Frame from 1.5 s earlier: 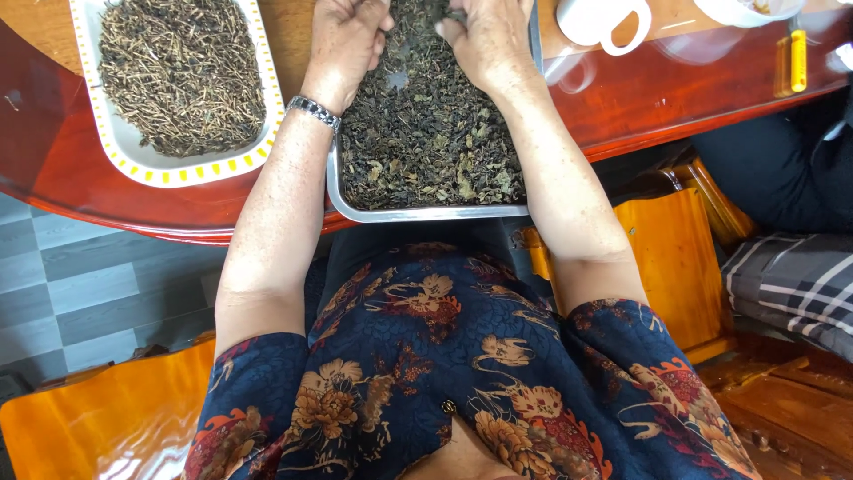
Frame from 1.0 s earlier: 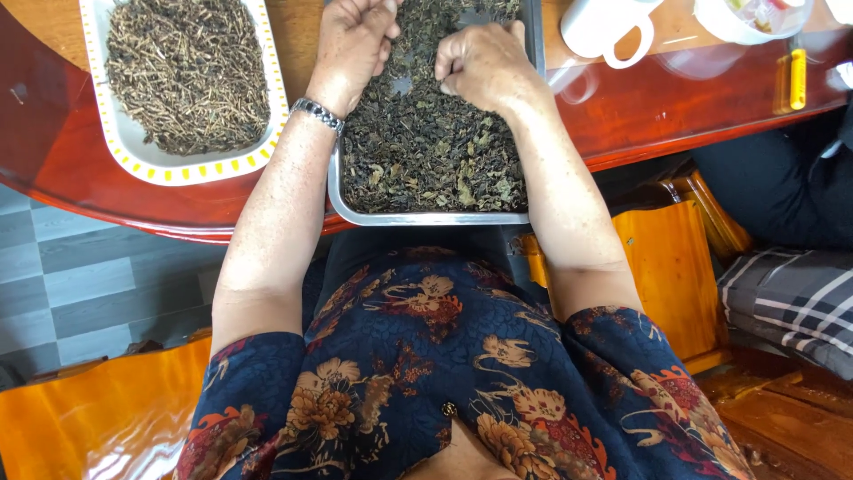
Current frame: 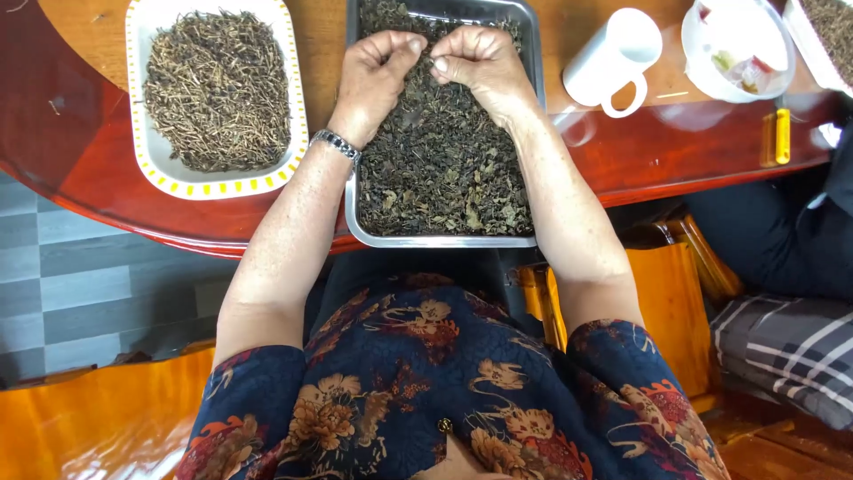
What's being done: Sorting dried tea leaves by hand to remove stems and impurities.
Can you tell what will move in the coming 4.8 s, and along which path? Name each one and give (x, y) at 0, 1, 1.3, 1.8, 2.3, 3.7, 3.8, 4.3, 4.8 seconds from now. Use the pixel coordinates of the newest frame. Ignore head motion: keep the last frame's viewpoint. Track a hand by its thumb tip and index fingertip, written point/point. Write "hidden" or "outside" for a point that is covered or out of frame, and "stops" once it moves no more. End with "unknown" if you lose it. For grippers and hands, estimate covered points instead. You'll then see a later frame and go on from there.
left hand: (420, 46)/(426, 43) (422, 53)/(426, 52) (423, 56)/(426, 57) (430, 66)/(430, 53) (440, 71)/(432, 65) (418, 36)/(422, 39) (418, 36)/(424, 39) (435, 62)/(437, 56) (426, 59)/(429, 53)
right hand: (431, 62)/(432, 56) (450, 70)/(468, 82) (448, 97)/(462, 100) (453, 43)/(452, 61) (446, 49)/(447, 63) (449, 67)/(440, 53) (451, 64)/(442, 50) (458, 56)/(445, 44) (457, 51)/(446, 44)

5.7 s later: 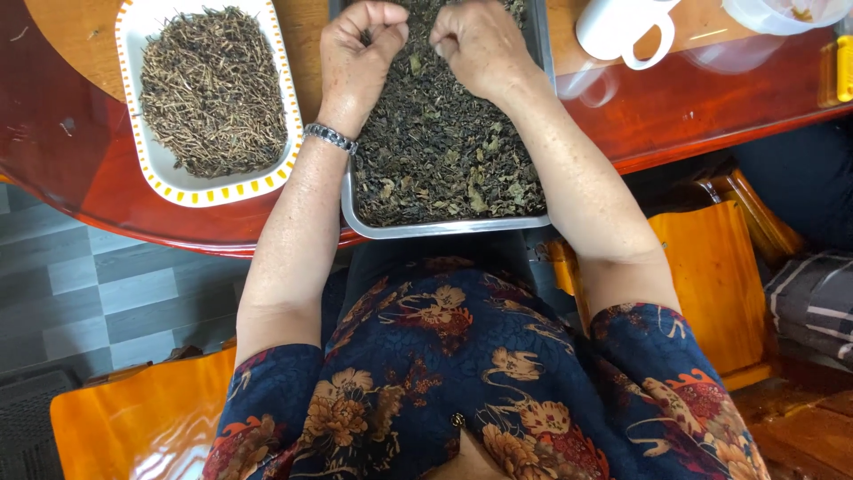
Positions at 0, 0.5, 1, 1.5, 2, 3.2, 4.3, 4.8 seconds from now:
small bunch of tea stems: (365, 37) (360, 34) (365, 39) (374, 46) (380, 47) hidden hidden hidden
left hand: (405, 27)/(408, 17) (392, 21)/(399, 7) (405, 25)/(407, 16) (412, 38)/(415, 29) (424, 42)/(425, 34) (401, 30)/(403, 18) (402, 15)/(398, 19) (422, 35)/(417, 36)
right hand: (435, 47)/(429, 52) (406, 89)/(393, 62) outside/(450, 11) (436, 103)/(441, 96) (439, 38)/(442, 47) (434, 65)/(436, 70) (435, 56)/(438, 62) (437, 38)/(438, 48)

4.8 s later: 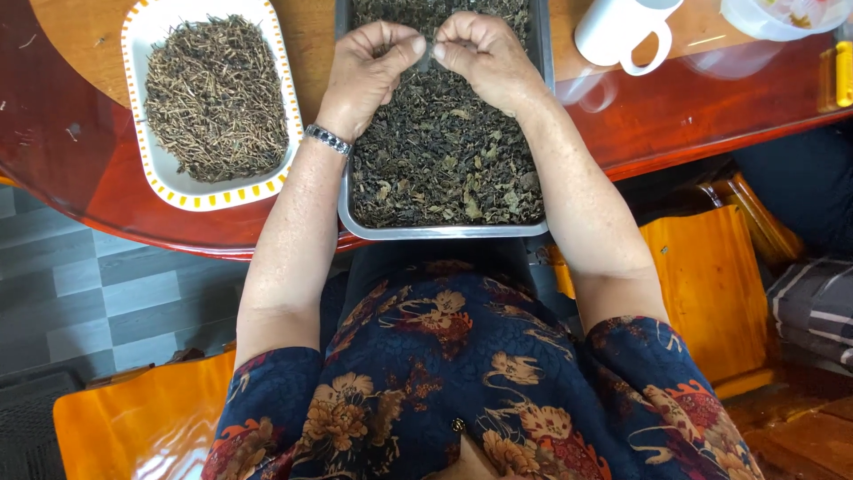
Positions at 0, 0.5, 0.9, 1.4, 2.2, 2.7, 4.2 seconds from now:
left hand: (422, 46)/(417, 46) (426, 53)/(419, 65) (416, 43)/(412, 49) (409, 38)/(418, 38) (409, 36)/(410, 29) (406, 36)/(409, 26) (390, 17)/(394, 13)
right hand: (437, 48)/(438, 58) (434, 43)/(435, 51) (442, 42)/(443, 51) (431, 56)/(439, 50) (453, 52)/(453, 70) (499, 9)/(487, 22) (459, 22)/(464, 10)

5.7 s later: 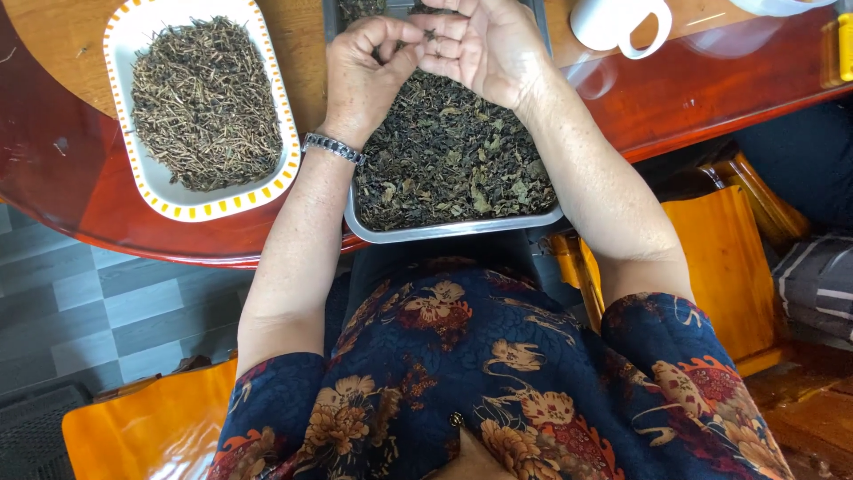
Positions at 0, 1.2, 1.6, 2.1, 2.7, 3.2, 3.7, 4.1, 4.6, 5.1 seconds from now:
left hand: (423, 44)/(420, 39) (408, 41)/(408, 32) (433, 54)/(424, 48) (432, 52)/(431, 52) (395, 25)/(388, 27) (403, 25)/(392, 28) (390, 31)/(389, 20) (392, 34)/(392, 21) (395, 32)/(397, 18) (394, 31)/(400, 16)
right hand: outside/(417, 3) outside outside outside (422, 113)/(446, 56) (398, 114)/(411, 59) (398, 111)/(407, 66) (407, 107)/(411, 69) (410, 109)/(411, 71) (440, 93)/(418, 87)

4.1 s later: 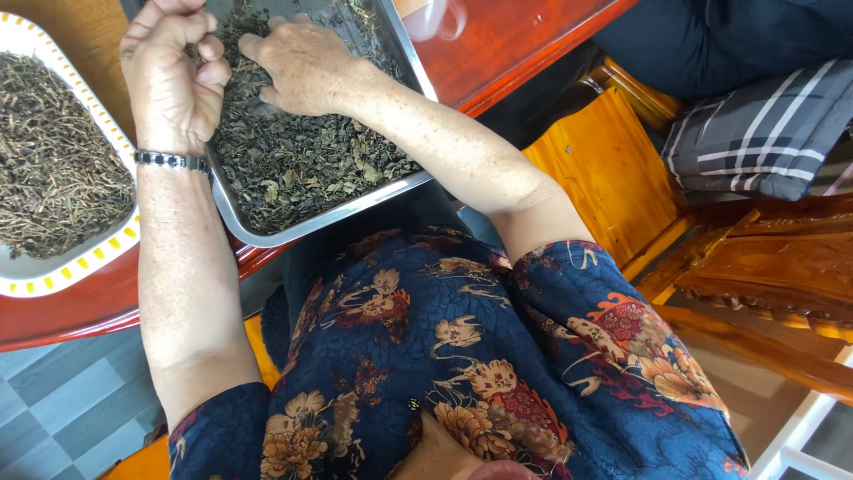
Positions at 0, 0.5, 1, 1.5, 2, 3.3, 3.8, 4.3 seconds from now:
left hand: (203, 19)/(196, 4) (206, 16)/outside (204, 15)/outside (208, 18)/outside (208, 15)/outside (198, 15)/outside (225, 23)/(219, 29) (269, 23)/(230, 65)
right hand: (262, 97)/(250, 54) (266, 98)/(251, 56) (291, 73)/(264, 72) (292, 67)/(267, 75) (272, 49)/(250, 16) (257, 102)/(255, 102) (267, 29)/(261, 35) (261, 46)/(275, 49)

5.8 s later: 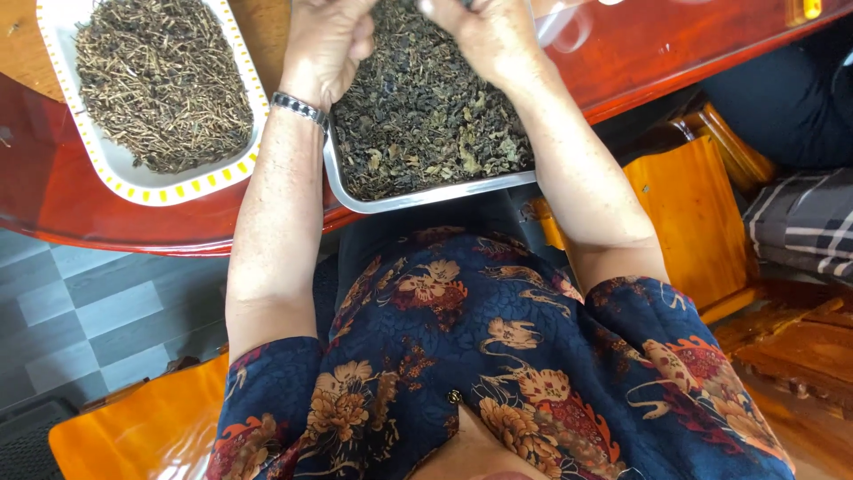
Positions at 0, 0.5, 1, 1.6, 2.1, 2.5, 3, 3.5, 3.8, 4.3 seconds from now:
small bunch of tea stems: hidden (328, 7) (332, 9) (337, 11) (343, 8) (348, 6) (356, 3) (369, 13) (371, 12) (361, 13)

